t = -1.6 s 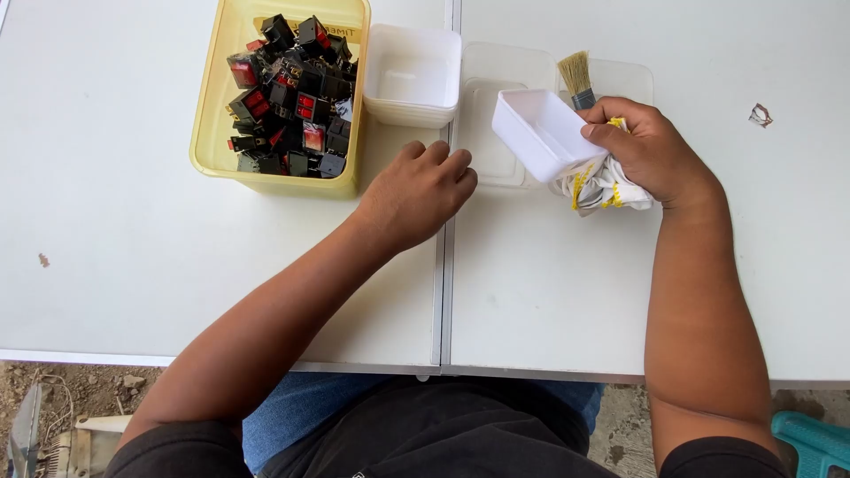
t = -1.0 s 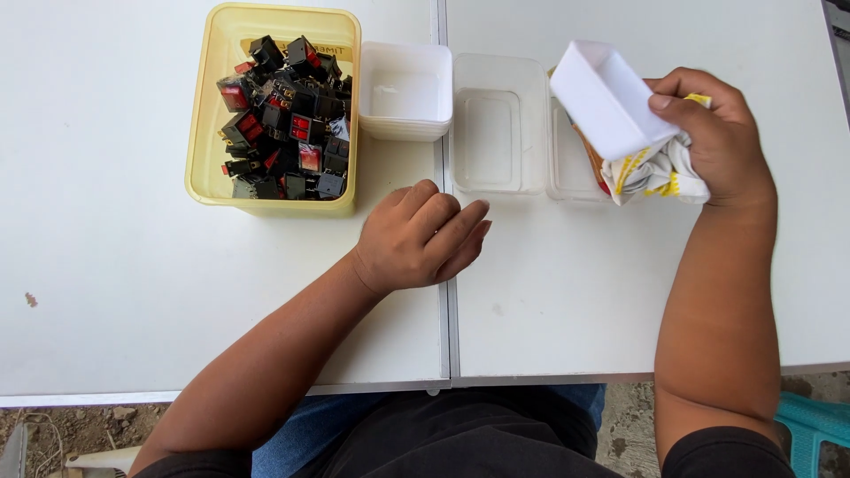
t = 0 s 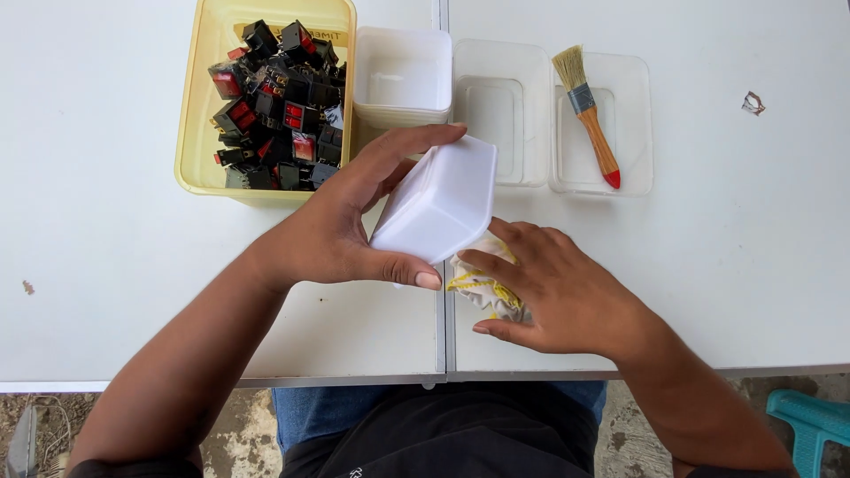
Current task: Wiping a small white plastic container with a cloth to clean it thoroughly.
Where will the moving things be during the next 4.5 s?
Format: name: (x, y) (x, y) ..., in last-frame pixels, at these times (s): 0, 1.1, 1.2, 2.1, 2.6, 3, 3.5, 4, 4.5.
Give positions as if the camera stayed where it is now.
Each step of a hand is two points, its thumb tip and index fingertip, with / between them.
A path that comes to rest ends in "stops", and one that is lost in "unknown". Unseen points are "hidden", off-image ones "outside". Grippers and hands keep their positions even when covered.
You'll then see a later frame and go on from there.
small white plastic container: (438, 199) (456, 236) (460, 237) (460, 230) (455, 238) (460, 239) (461, 230) (457, 235) (457, 221)
white cloth with yellow trim: (486, 281) (490, 250) (496, 244) (490, 303) (527, 213) (531, 218) (496, 291) (535, 258) (496, 227)
left hand: (434, 282)/(454, 136) (461, 253)/(466, 181) (468, 253)/(474, 182) (463, 289)/(465, 183) (463, 293)/(468, 185) (464, 293)/(471, 185) (464, 288)/(470, 182) (460, 296)/(466, 183) (464, 260)/(456, 166)
right hand: (479, 330)/(463, 255) (476, 231)/(473, 219) (480, 223)/(479, 205) (488, 314)/(492, 295) (520, 213)/(526, 197) (524, 216)/(530, 201) (494, 304)/(489, 290) (524, 270)/(530, 244) (485, 217)/(482, 210)

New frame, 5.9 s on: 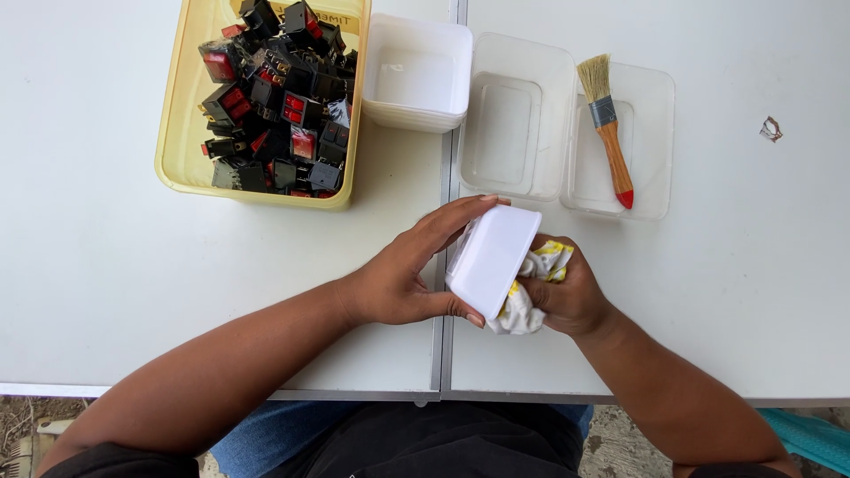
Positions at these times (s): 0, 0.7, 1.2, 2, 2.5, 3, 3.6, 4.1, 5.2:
small white plastic container: (493, 259) (490, 256) (470, 264) (457, 259) (459, 258) (462, 253) (463, 240) (458, 247) (459, 235)
white cloth with yellow trim: (527, 288) (529, 288) (498, 317) (485, 307) (494, 280) (497, 270) (463, 293) (491, 244) (470, 265)
left hand: (487, 317)/(490, 197) (492, 325)/(488, 192) (477, 308)/(476, 200) (447, 229)/(461, 213) (447, 228)/(463, 219) (464, 220)/(487, 202) (438, 207)/(466, 247) (441, 207)/(468, 236) (437, 207)/(465, 224)
right hand: (507, 289)/(505, 263) (494, 282)/(516, 277) (467, 314)/(477, 305) (452, 297)/(454, 289) (467, 263)/(469, 258) (474, 255)/(475, 242) (446, 278)/(444, 269) (484, 236)/(486, 221) (447, 270)/(454, 245)

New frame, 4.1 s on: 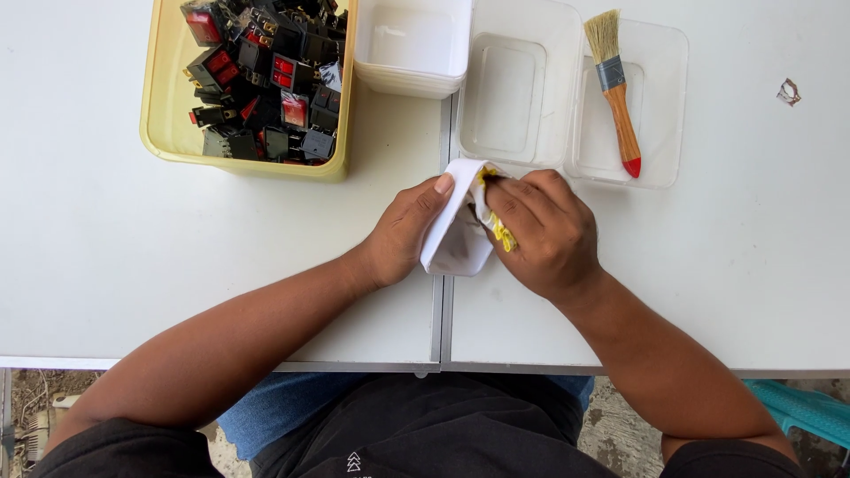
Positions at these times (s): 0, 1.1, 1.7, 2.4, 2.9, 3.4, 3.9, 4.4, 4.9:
small white plastic container: (457, 220) (458, 207) (463, 213) (446, 212) (472, 211) (470, 115) outside outside outside
white cloth with yellow trim: (490, 215) (469, 236) (477, 259) (562, 207) (589, 154) (539, 66) outside outside outside
left hand: (439, 179)/(468, 209) (434, 178)/(465, 196) (455, 186)/(481, 186) (426, 166)/(462, 188) (485, 269)/(482, 143) (488, 159)/(485, 32) outside outside outside
right hand: (484, 207)/(485, 191) (445, 242)/(452, 216) (476, 248)/(466, 240) (567, 219)/(577, 206) (593, 189)/(612, 157) (549, 88)/(534, 53) outside (481, 16)/outside outside

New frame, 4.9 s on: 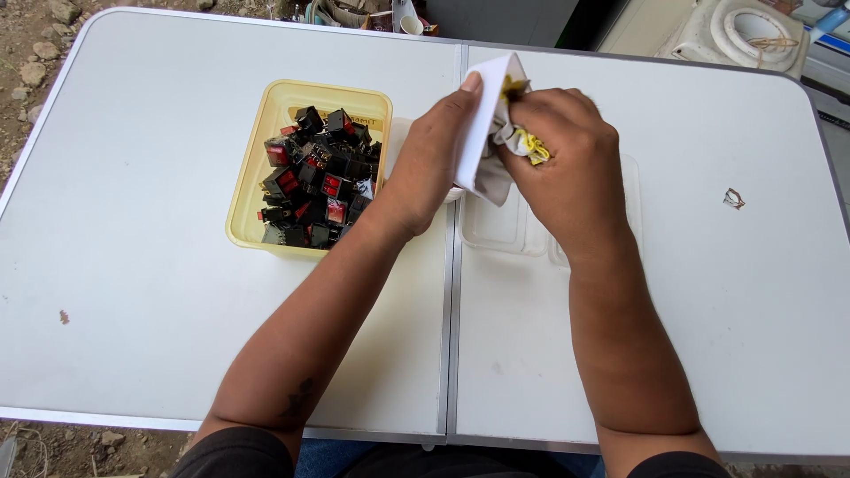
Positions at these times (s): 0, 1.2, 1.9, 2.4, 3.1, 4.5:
small white plastic container: (489, 126) (477, 169) (487, 149) (480, 120) (478, 121) (490, 139)
white cloth with yellow trim: (515, 133) (504, 135) (525, 127) (498, 175) (497, 169) (562, 83)
left hand: (476, 81)/(491, 124) (463, 112)/(521, 119) (470, 111)/(502, 140) (456, 97)/(483, 104) (455, 95)/(484, 115) (473, 96)/(477, 89)
right hand: (507, 139)/(503, 113) (489, 137)/(493, 109) (504, 121)/(510, 102) (477, 180)/(471, 154) (473, 175)/(474, 156) (533, 90)/(555, 60)

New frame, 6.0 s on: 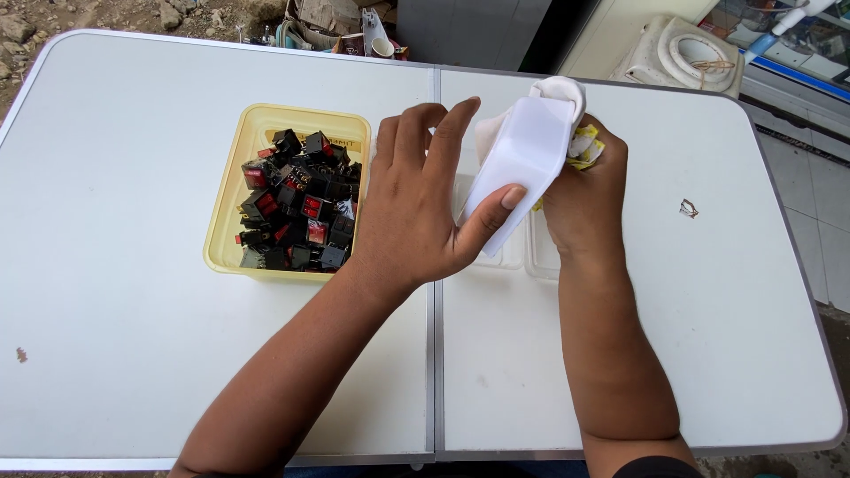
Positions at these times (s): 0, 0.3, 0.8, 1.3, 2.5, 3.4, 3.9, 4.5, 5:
small white plastic container: (521, 170) (490, 195) (482, 192) (476, 235) (494, 204) (495, 231) (514, 189) (497, 268) (560, 108)
white cloth with yellow trim: (568, 122) (533, 152) (536, 161) hidden (554, 164) (527, 143) (601, 143) (568, 179) (637, 160)
left hand: (514, 194)/(470, 105) (530, 220)/(510, 126) (517, 215)/(487, 129) (477, 294)/(461, 224) (525, 312)/(528, 146) (470, 359)/(493, 259) (518, 251)/(532, 142) (482, 387)/(456, 215) (494, 154)/(430, 104)
right hand: (517, 154)/(529, 155) (492, 179)/(506, 166) (492, 187)/(505, 175) (475, 193)/(491, 205) (518, 183)/(530, 188) (505, 185)/(529, 192) (500, 182)/(515, 188) (490, 195)/(499, 201) (593, 143)/(596, 146)

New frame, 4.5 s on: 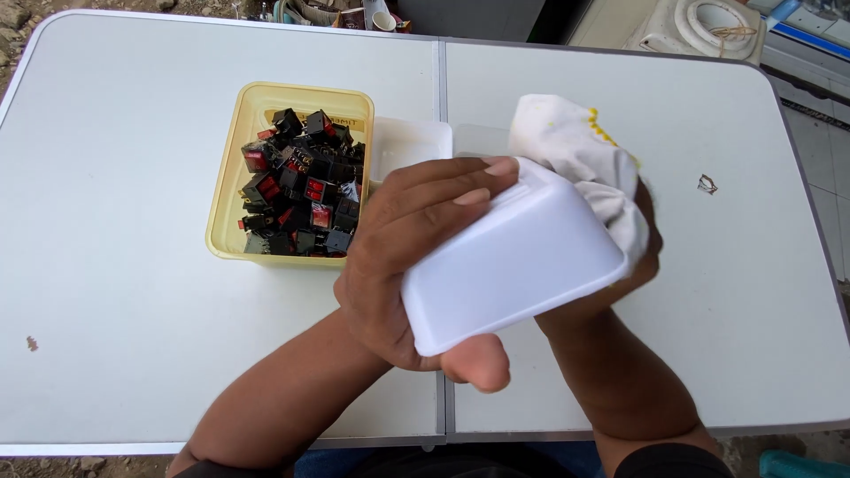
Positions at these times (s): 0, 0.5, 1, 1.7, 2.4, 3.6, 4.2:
small white plastic container: (511, 259) (577, 85) (391, 98) (440, 112) (467, 135) (492, 169) (439, 115)
white cloth with yellow trim: (584, 162) (660, 140) (463, 190) (448, 201) (525, 151) (531, 148) (478, 141)
left hand: (500, 391)/(470, 206) (509, 137)/(437, 83) (392, 62)/(383, 27) (357, 69)/(417, 12) (406, 98)/(468, 40) (505, 138)/(511, 83) (401, 109)/(454, 64)
right hand: (501, 180)/(511, 186) (612, 122)/(615, 126) (469, 189)/(485, 171) (435, 261)/(434, 187) (546, 140)/(533, 91) (549, 163)/(534, 99) (475, 226)/(451, 167)

